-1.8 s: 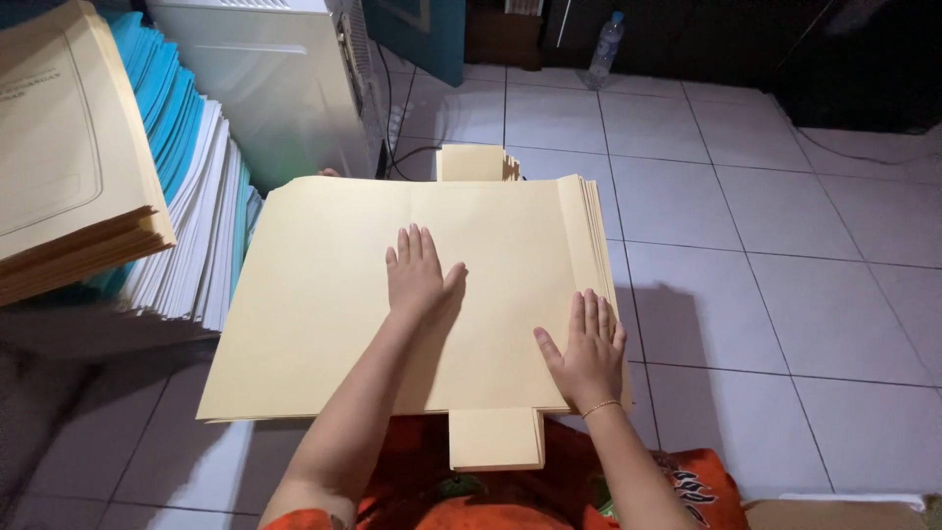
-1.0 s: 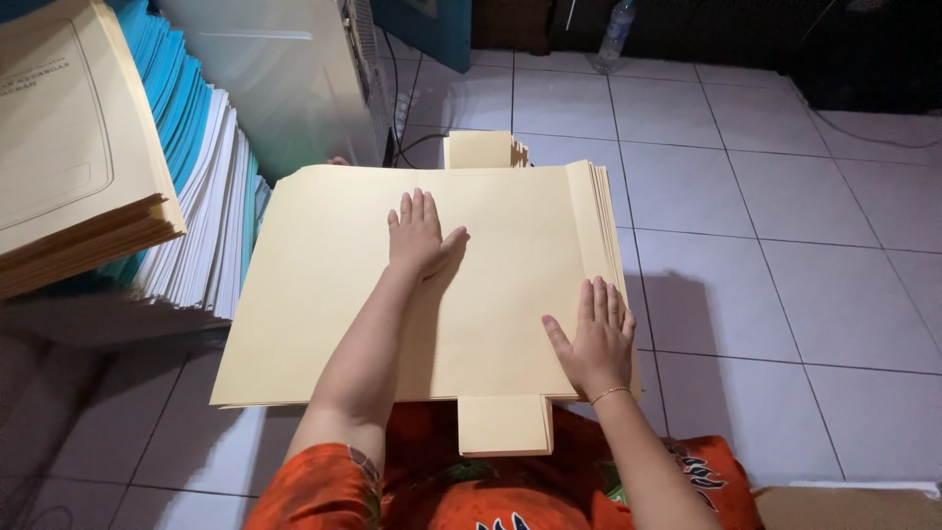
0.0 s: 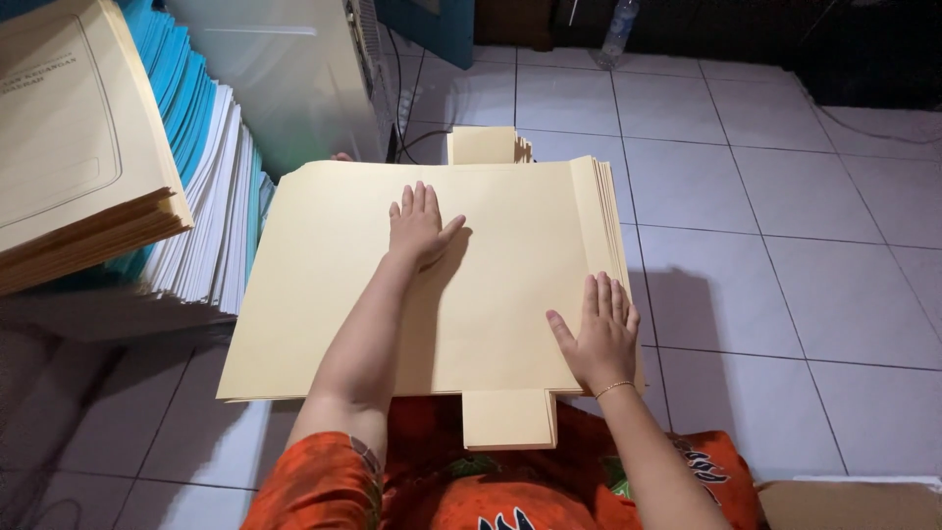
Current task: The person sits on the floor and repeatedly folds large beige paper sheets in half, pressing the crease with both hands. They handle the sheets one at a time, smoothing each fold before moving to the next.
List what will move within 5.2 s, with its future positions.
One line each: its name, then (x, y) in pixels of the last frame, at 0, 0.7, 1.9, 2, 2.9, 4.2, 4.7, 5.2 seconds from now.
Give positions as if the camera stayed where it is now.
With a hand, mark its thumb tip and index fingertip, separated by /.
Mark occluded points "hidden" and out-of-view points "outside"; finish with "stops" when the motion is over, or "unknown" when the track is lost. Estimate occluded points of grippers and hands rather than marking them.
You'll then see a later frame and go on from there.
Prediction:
left hand: (466, 215)/(429, 190) (462, 356)/(427, 306) (517, 181)/(462, 161) (565, 202)/(530, 165) (477, 344)/(434, 303) (477, 342)/(438, 300) (474, 250)/(439, 222) (470, 339)/(433, 298)

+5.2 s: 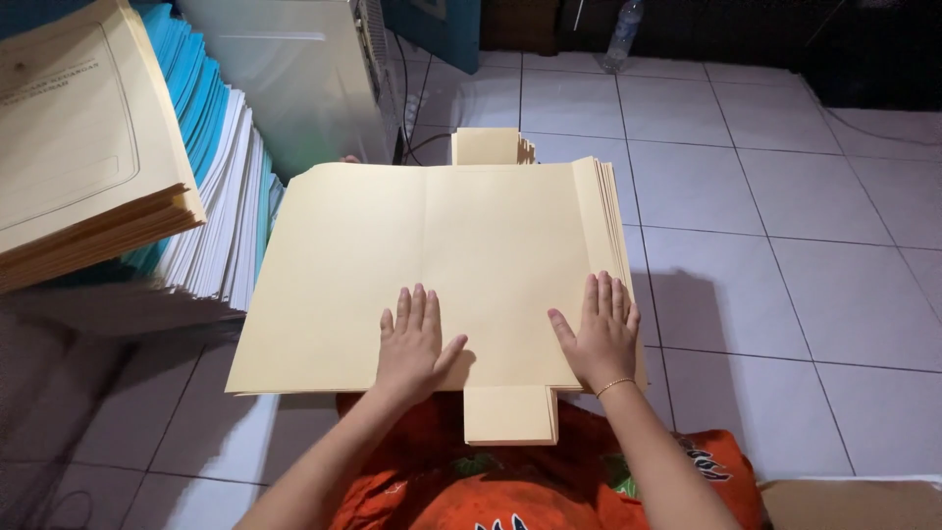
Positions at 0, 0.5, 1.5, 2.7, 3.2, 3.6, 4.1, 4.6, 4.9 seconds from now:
left hand: (467, 337)/(433, 297) (508, 185)/(459, 167) (509, 200)/(492, 166) (482, 228)/(443, 202) (485, 356)/(443, 311) (482, 248)/(443, 219) (482, 365)/(442, 320) (479, 232)/(436, 210) (561, 203)/(520, 171)

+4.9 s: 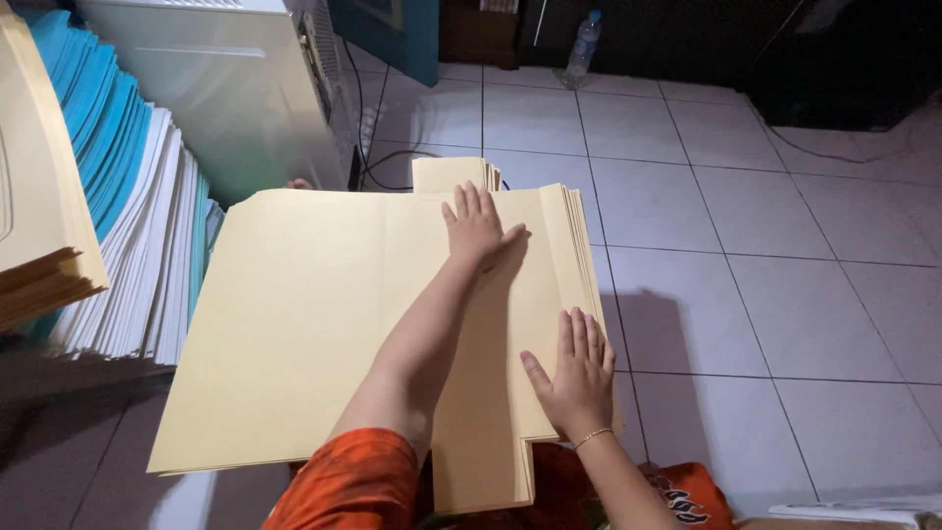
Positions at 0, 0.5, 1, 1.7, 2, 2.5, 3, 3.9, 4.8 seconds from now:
left hand: (526, 224)/(483, 191) (483, 210)/(432, 192) (433, 219)/(392, 195) (340, 394)/(301, 351) (340, 377)/(297, 345) (333, 395)/(311, 356) (423, 399)/(394, 353) (445, 419)/(435, 367) (445, 394)/(418, 349)
right hand: (523, 354)/(563, 315) (524, 351)/(564, 313) (524, 351)/(563, 314) (556, 349)/(569, 332) (516, 357)/(547, 327) (511, 396)/(519, 356) (448, 400)/(468, 356) (445, 418)/(446, 374) (443, 395)/(452, 351)

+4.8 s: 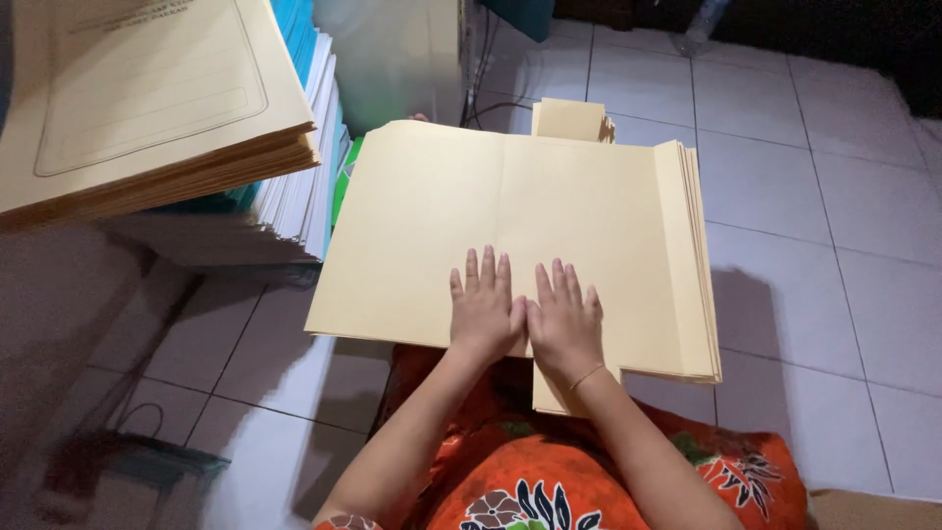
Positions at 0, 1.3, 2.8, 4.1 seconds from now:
beige printed paper folder: (155, 71) (170, 61) (493, 252) (467, 245)
left hand: (526, 303)/(505, 261) (185, 171)/(145, 135) (519, 382)/(525, 341) (352, 315)/(374, 306)
right hand: (525, 302)/(537, 268) (306, 143)/(277, 115) (619, 381)/(662, 341) (620, 385)/(636, 348)

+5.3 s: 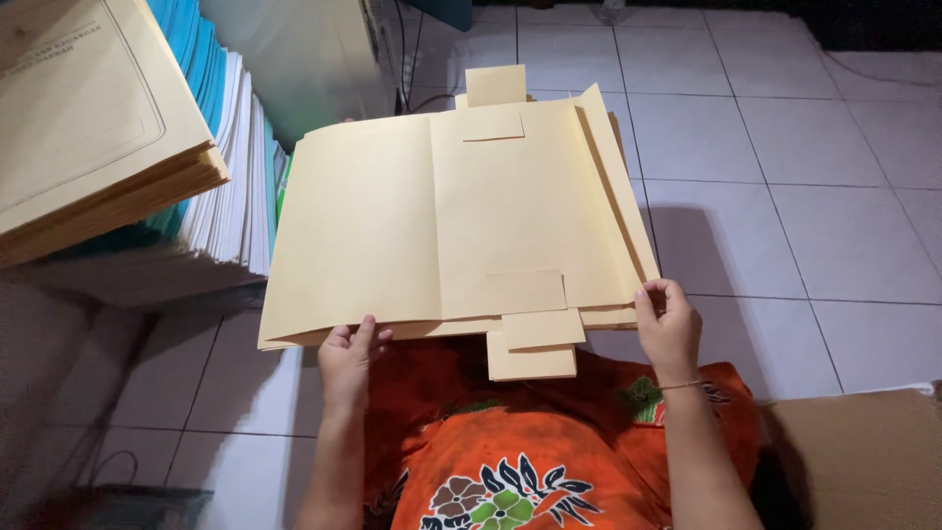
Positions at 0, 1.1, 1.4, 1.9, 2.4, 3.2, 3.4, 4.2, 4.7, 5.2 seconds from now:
left hand: (373, 319)/(370, 326) (338, 322)/(338, 325) (368, 320)/(356, 307) (399, 334)/(364, 328) (380, 344)/(346, 337) (480, 243)/(444, 215) (480, 248)/(443, 218) stops
right hand: (642, 293)/(645, 290) (656, 265)/(655, 261) (666, 266)/(667, 264) (646, 278)/(655, 267) (646, 311)/(646, 284) (644, 310)/(657, 292) (641, 314)/(634, 280) (560, 193)/(600, 171) (563, 198)/(608, 175) (575, 249)/(607, 223)

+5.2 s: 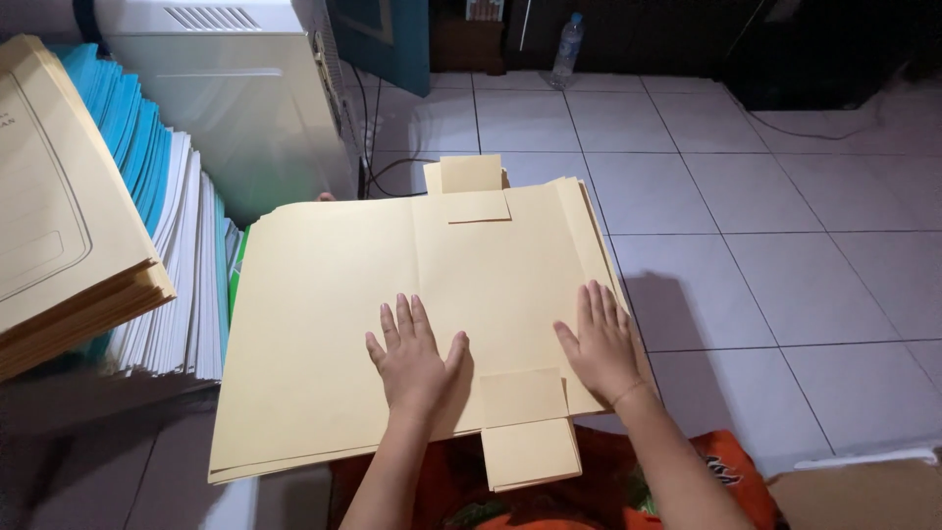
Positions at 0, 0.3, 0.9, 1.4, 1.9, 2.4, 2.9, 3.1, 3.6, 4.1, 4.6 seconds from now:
right hand: (555, 322)/(581, 291) (561, 335)/(582, 300) (537, 289)/(563, 251) (492, 439)/(505, 360) (537, 388)/(581, 345) (527, 390)/(547, 345) (518, 389)/(532, 343) (535, 314)/(558, 285) (533, 236)/(556, 217) (557, 346)/(591, 318) (523, 222)/(546, 201)

